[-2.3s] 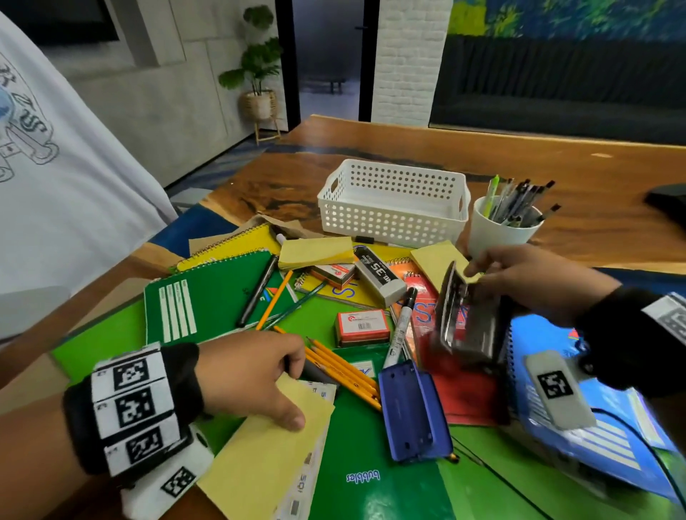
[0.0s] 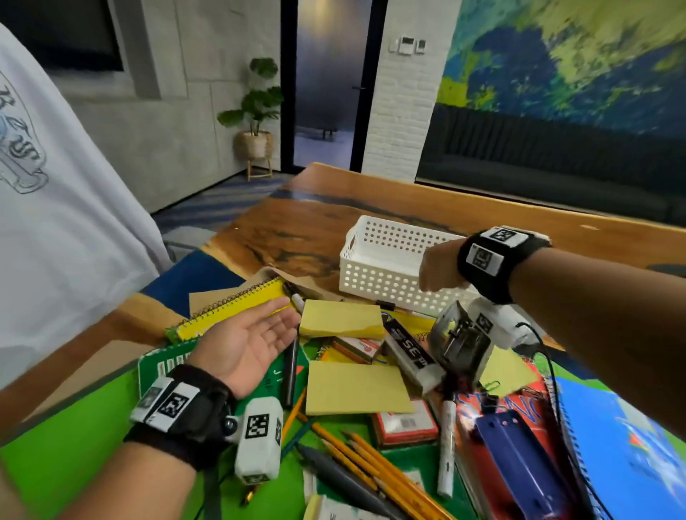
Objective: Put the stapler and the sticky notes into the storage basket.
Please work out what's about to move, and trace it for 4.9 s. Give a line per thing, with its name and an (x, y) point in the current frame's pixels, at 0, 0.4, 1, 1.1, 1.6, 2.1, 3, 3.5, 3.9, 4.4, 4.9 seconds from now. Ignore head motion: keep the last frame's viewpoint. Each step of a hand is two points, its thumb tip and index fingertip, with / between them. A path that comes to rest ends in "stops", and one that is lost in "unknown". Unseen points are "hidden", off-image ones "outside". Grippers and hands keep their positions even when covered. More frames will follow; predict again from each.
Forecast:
gray metal hole punch: (460, 343) (460, 343) (460, 343) (463, 342) (455, 250) (419, 265) stops
white perforated storage basket: hidden (401, 271) (410, 272) (410, 272) (410, 272) (412, 268) (405, 255) (408, 251) (413, 267) (422, 268) (426, 268)
yellow sticky note pad: (342, 319) (342, 319) (342, 319) (342, 319) (342, 319) (342, 319) (342, 319) (342, 319) (342, 319) (342, 319) (363, 323)
left hand: (274, 303)/(288, 301) (278, 318)/(294, 318) (263, 305)/(284, 297) (263, 307)/(280, 299) (265, 307)/(285, 301) (272, 312)/(287, 301) (269, 312)/(286, 301) (269, 312)/(287, 301) (281, 314)/(287, 303) (326, 317)/(338, 307) (358, 354)/(355, 297)

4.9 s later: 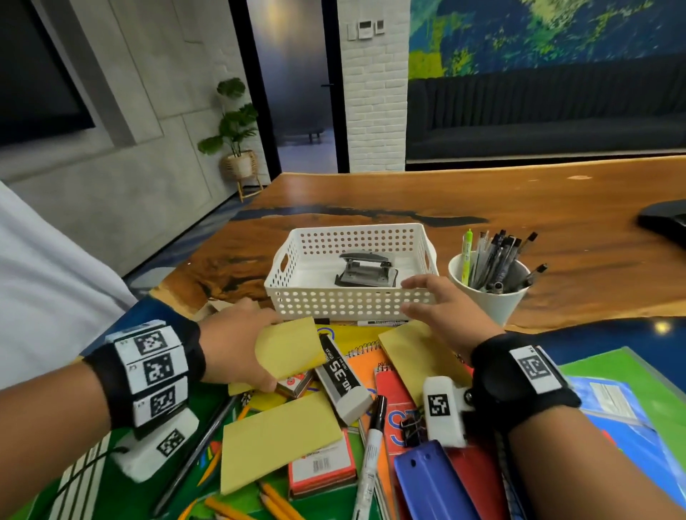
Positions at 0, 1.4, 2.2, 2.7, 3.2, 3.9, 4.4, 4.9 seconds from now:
gray metal hole punch: (366, 271) (366, 271) (366, 271) (366, 271) (366, 271) (366, 271) (366, 271) (403, 268)
white perforated storage basket: (352, 274) (357, 271) (357, 270) (368, 267) (374, 270) (365, 269) (368, 269) (385, 279)
yellow sticky note pad: (287, 350) (317, 278) hidden hidden hidden hidden hidden hidden
yellow sticky note pad: (421, 357) (423, 355) (317, 275) (329, 276) (333, 269) (334, 274) (337, 291) hidden
left hand: (281, 387)/(284, 321) (403, 351)/(388, 333) (317, 251)/(307, 236) (335, 293)/(337, 269) (328, 289)/(312, 255) (314, 276)/(336, 269) (331, 276)/(340, 265) (401, 262)/(383, 264)
right hand: (402, 307)/(401, 287) (466, 245)/(402, 285) (454, 250)/(406, 284) stops

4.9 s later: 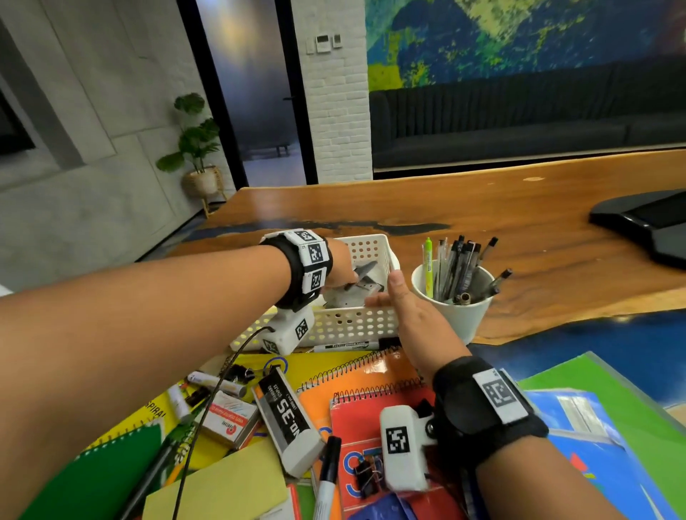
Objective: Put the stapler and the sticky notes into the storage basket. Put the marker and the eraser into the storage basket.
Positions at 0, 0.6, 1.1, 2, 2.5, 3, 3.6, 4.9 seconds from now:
white perforated storage basket: (334, 300) (323, 302) (308, 297) (330, 292) (309, 297) (312, 297) (321, 295) (307, 310)
yellow sticky note pad: (220, 488) (220, 488) (220, 488) (220, 488) (218, 502) (264, 382) (305, 303) hidden
large eraser in black sleeve: (287, 420) (287, 420) (300, 393) (338, 301) stops
left hand: (357, 278)/(340, 281) (333, 302)/(342, 296) (284, 412)/(307, 376) (335, 305)/(343, 295) (262, 474)/(256, 433) (255, 362)/(270, 357) (288, 292)/(302, 291) outside

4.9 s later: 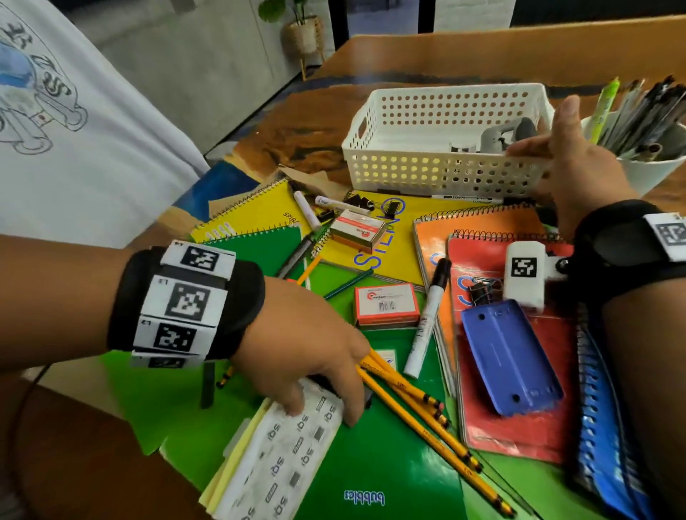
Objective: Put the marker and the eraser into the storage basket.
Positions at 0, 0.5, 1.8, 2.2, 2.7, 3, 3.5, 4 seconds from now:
yellow sticky pad with printed white backing: (275, 456) (385, 164) hidden hidden (408, 154) stops
white marker with black tip: (341, 206) (341, 206) hidden (351, 209) (417, 100) (425, 117) (414, 131) (414, 131)
left hand: (299, 410)/(329, 406) (352, 145)/(363, 128) (342, 212)/(378, 200) (345, 196)/(370, 191) (424, 93)/(440, 80) (431, 103)/(443, 98) (415, 103)/(408, 111) (311, 192)/(314, 186)
right hand: (577, 90)/(503, 156) (579, 92)/(506, 150) (576, 94)/(507, 150) (574, 91)/(504, 150) (576, 92)/(506, 149) (576, 96)/(507, 149) (567, 98)/(507, 151) (520, 131)/(505, 148)

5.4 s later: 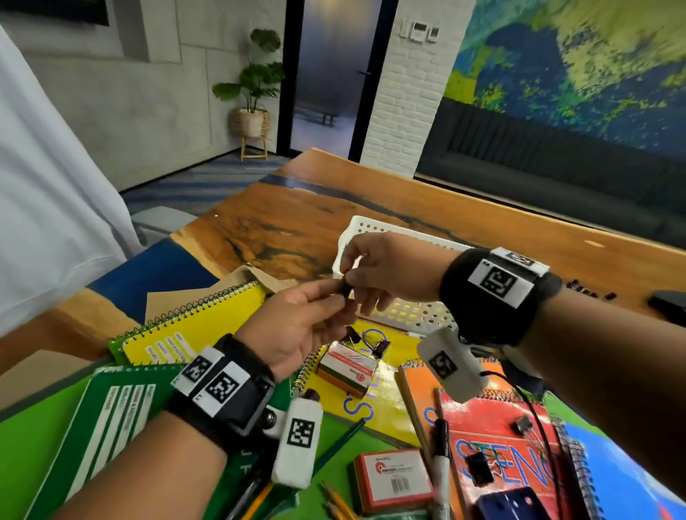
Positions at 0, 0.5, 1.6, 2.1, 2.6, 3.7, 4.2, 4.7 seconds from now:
white marker with black tip: (380, 256) (380, 256) (380, 256) (380, 256) (376, 255) (352, 284) (344, 283) (331, 293)
black marker cap: (343, 287) (322, 285) (256, 267) (264, 286) (282, 285) (302, 283) (313, 287) (310, 295)
left hand: (342, 301)/(351, 285) (322, 299)/(328, 270) (257, 262)/(259, 245) (265, 279)/(271, 263) (284, 280)/(284, 264) (294, 273)/(295, 273) (303, 281)/(300, 279) (303, 293)/(297, 286)
right hand: (348, 274)/(347, 275) (455, 335)/(439, 341) (449, 337)/(415, 335) (397, 278)/(395, 289) (395, 270)/(394, 262) (367, 291)/(341, 282) (358, 286)/(335, 280) (338, 294)/(332, 290)

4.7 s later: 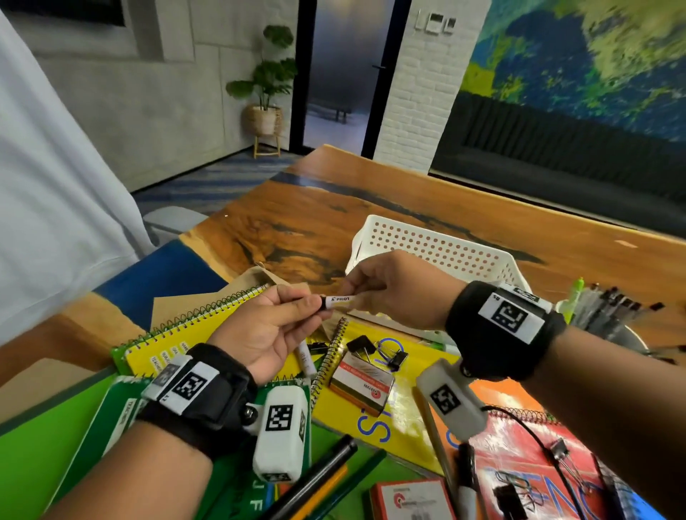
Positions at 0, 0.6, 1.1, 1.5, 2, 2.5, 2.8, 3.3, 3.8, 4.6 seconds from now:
white perforated storage basket: (439, 268) (439, 268) (439, 268) (439, 268) (439, 268) (439, 268) (439, 268) (439, 268) (439, 268) (471, 292)
white marker with black tip: (343, 301) (422, 246) (405, 283) (405, 283) (405, 283) (405, 283) (405, 283) (405, 283) (405, 283) hidden
black marker cap: (320, 302) (399, 240) (372, 274) (372, 274) (372, 274) (372, 274) (372, 274) (372, 274) (372, 274) hidden
white marker with black cap: (305, 359) (305, 359) (305, 359) (305, 359) (283, 314) (413, 262) (397, 283) (399, 274) (399, 274) hidden
small red and white staple box: (361, 383) (361, 383) (361, 383) (361, 383) (361, 383) (361, 383) (361, 383) (361, 383) (387, 366) hidden
left hand: (313, 301)/(307, 293) (301, 279)/(315, 280) (299, 282)/(310, 279) (255, 276)/(256, 278) (256, 279)/(251, 286) (257, 279)/(256, 281) (261, 279)/(259, 276) (344, 323)/(352, 307) (382, 394)/(386, 358) (463, 296)/(429, 284)
right hand: (351, 302)/(345, 298) (425, 252)/(420, 251) (411, 271)/(399, 276) (370, 255)/(368, 253) (291, 325)/(323, 327) (444, 258)/(445, 259) (427, 286)/(408, 271) (414, 294)/(405, 265) (526, 339)/(520, 322) (521, 336)/(515, 321)

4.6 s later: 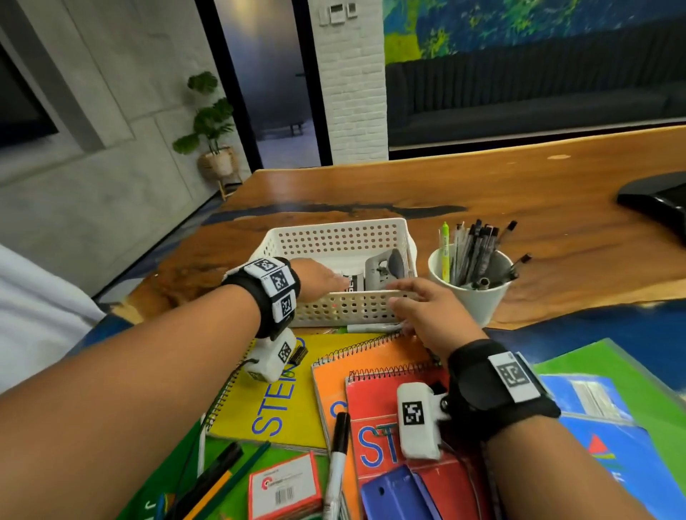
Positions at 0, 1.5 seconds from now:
red staple box with barcode: (284, 488) (302, 282)
left hand: (350, 277)/(331, 275) (315, 277)/(293, 275)

